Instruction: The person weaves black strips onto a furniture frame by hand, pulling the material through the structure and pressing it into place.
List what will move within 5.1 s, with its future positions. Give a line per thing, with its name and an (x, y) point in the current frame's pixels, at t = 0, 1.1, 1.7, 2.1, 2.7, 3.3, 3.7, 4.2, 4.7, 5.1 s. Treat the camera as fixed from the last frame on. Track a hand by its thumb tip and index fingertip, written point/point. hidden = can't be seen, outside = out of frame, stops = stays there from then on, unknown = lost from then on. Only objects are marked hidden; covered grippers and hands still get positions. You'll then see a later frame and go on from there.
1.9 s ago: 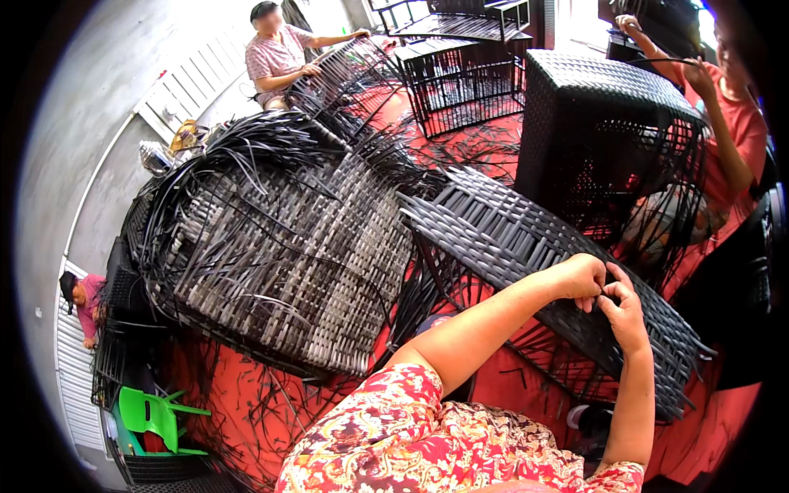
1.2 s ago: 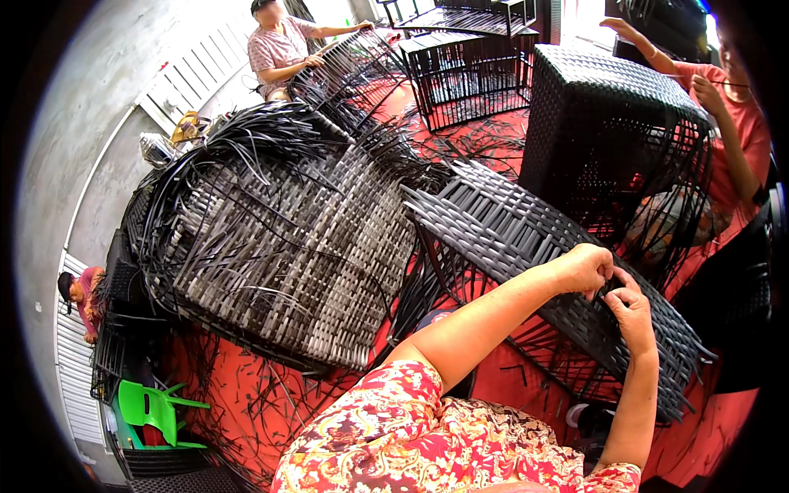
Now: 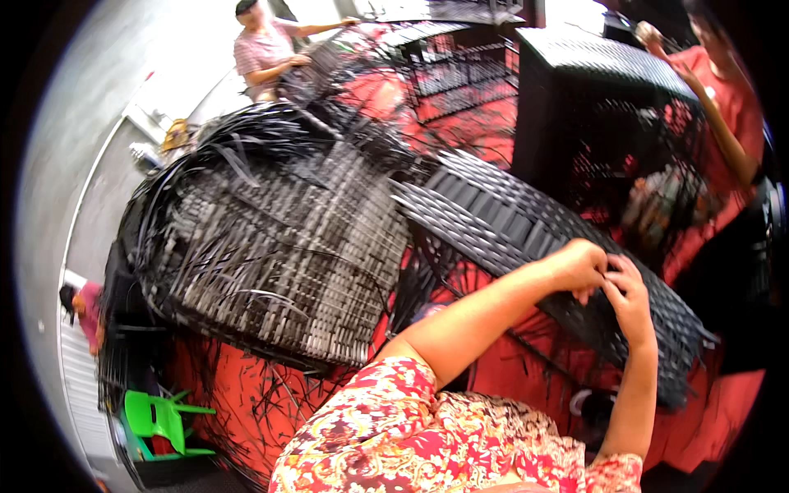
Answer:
black plastic weaving strips: (604, 274) (593, 271) (594, 273) (595, 271) (584, 271) (583, 272) (584, 261) (577, 255) stops
left hand: (601, 283)/(599, 284) (583, 266)/(574, 266) (588, 271)/(581, 273) (579, 256)/(586, 264) (576, 271)/(580, 266) (580, 273)/(577, 271) (575, 262)/(573, 263) (563, 254)/(562, 258) (564, 240)/(567, 245) (565, 249)/(564, 253)
right hand: (606, 287)/(606, 279) (606, 273)/(603, 283) (604, 272)/(601, 282) (601, 274)/(603, 283) (587, 277)/(589, 282) (588, 277)/(589, 281) (598, 264)/(596, 254) (586, 259)/(588, 276) stops

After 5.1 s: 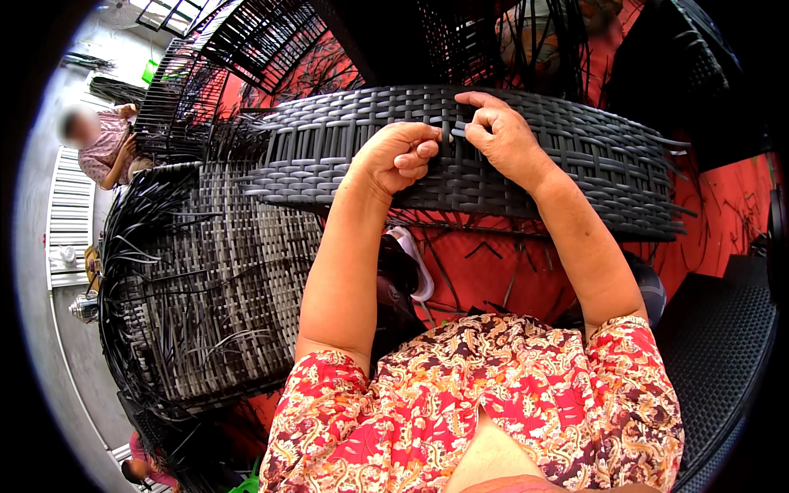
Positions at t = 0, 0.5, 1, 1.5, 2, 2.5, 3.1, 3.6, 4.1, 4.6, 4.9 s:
black plastic weaving strips: (455, 129) (447, 139) (443, 142) (415, 135) (424, 129) (421, 134) (434, 129) (431, 134) (415, 129) (384, 126) (393, 127)
left hand: (434, 131)/(434, 137) (434, 146)/(442, 139) (436, 152)/(434, 152) (405, 134)/(408, 137) (409, 133)/(407, 142) (400, 126)/(411, 125) (424, 149)/(431, 140) (424, 150)/(427, 146) (394, 146)/(395, 149) (368, 124)/(370, 129) (379, 131)/(381, 132)
right hand: (468, 128)/(480, 141) (455, 144)/(463, 146) (453, 146)/(464, 147) (422, 136)/(427, 135) (434, 127)/(444, 134) (432, 132)/(442, 133) unknown

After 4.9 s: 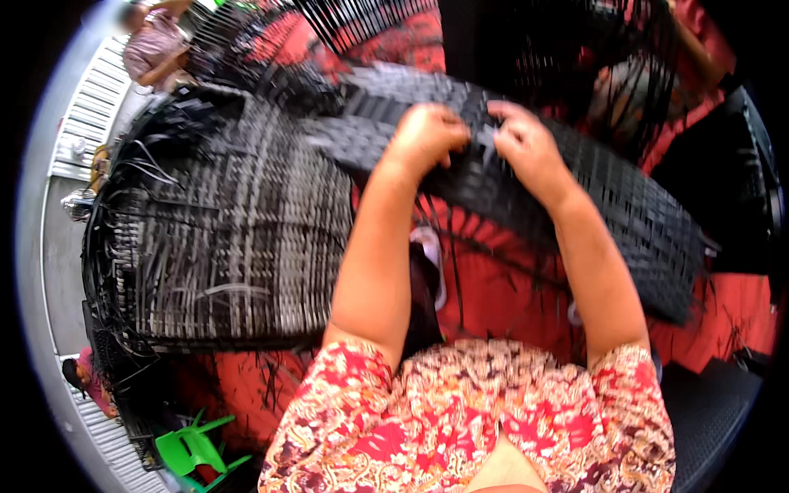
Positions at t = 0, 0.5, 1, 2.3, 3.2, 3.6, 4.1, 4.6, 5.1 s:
black plastic weaving strips: (485, 136) (483, 137) (475, 138) (484, 138) (486, 139) (453, 130) (447, 127) stops
left hand: (469, 134)/(468, 136) (468, 149)/(454, 147) (462, 147)/(453, 147) (471, 159)/(475, 153) (458, 145)/(459, 143) (436, 140)/(439, 134) (427, 129)/(424, 125) (433, 125)/(427, 131) (430, 123)/(423, 129)
right hand: (498, 136)/(504, 148) (495, 138)/(500, 148) (488, 137)/(494, 148) (485, 147)/(489, 143) (493, 139)/(494, 130) (452, 141)/(453, 135) (458, 127)/(465, 133) (455, 129)/(462, 135) (454, 130)/(458, 136)

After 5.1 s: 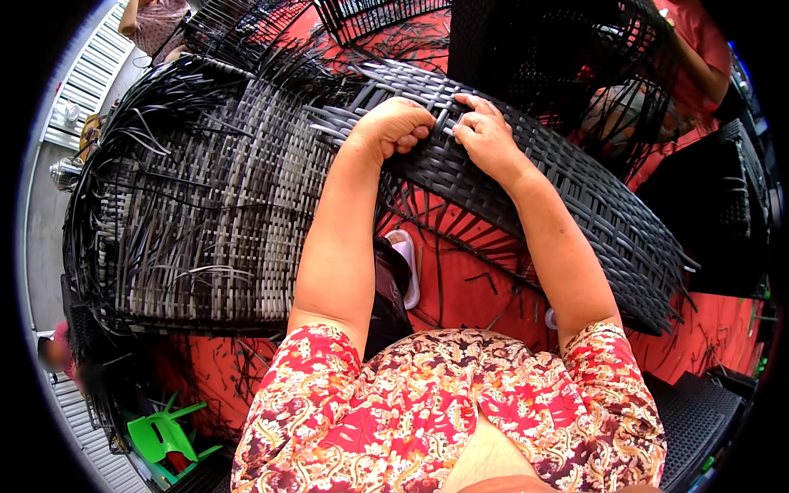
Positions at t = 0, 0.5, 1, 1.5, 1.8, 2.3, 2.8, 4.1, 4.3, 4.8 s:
black plastic weaving strips: (446, 128) (445, 127) (438, 121) (439, 125) (435, 127) (429, 123) (431, 123) (416, 109) (416, 105) (412, 110)
left hand: (433, 119)/(427, 125) (437, 126)/(432, 131) (433, 119)/(430, 122) (431, 132)/(429, 137) (427, 132)/(428, 143) (427, 129)/(430, 115) (429, 129)/(431, 121) (408, 119)/(395, 113) (406, 115)/(393, 110) (404, 111)/(402, 114)
right hand: (456, 130)/(458, 135) (453, 130)/(457, 134) (443, 124)/(443, 124) (445, 130)/(443, 128) (443, 130)/(441, 128) (436, 126)/(433, 125) (437, 128)/(434, 127) (421, 101)/(426, 115) (421, 101)/(425, 114) (417, 117)/(418, 117)

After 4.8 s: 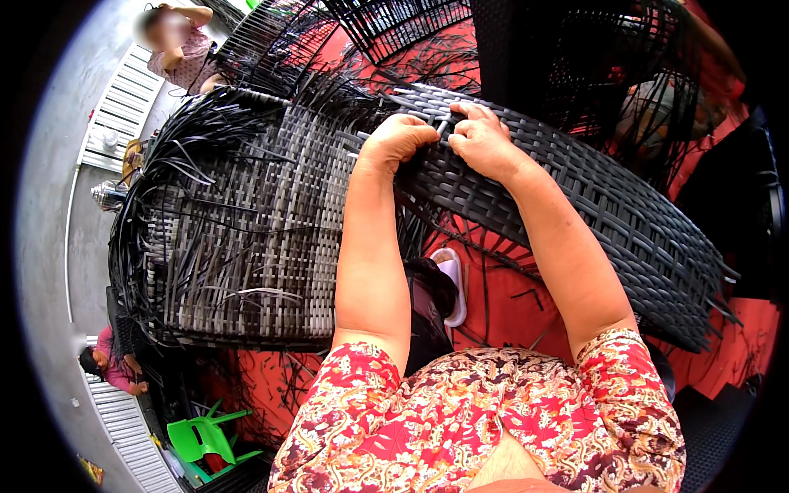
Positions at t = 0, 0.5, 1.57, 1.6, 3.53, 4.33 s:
black plastic weaving strips: (445, 134) (436, 135) (432, 132) (427, 133) (420, 129) (408, 118)
left hand: (437, 136)/(436, 139) (432, 140)/(436, 135) (407, 132)/(406, 127) (401, 130)/(400, 125) (419, 140)/(416, 130) (379, 139)/(386, 131)
right hand: (451, 141)/(452, 140) (441, 146)/(441, 140) (447, 127)/(448, 117) (446, 129)/(444, 118) (422, 137)/(425, 132) (418, 122)/(418, 119)

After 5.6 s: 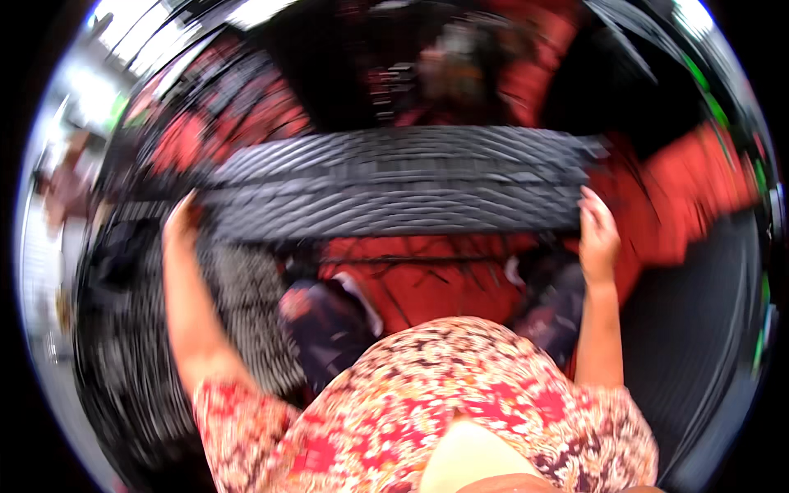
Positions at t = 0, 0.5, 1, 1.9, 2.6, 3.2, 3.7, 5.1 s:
black plastic weaving strips: (401, 176) (407, 175) (417, 177) (429, 177) (430, 176) (430, 177) (431, 176) (421, 179)
right hand: (587, 214)/(584, 206) (612, 197)/(610, 188) (573, 185)/(575, 177) (583, 182)/(586, 184) (580, 176)/(583, 183) (583, 183)/(581, 172) (589, 194)/(585, 174) (585, 184)/(583, 183)

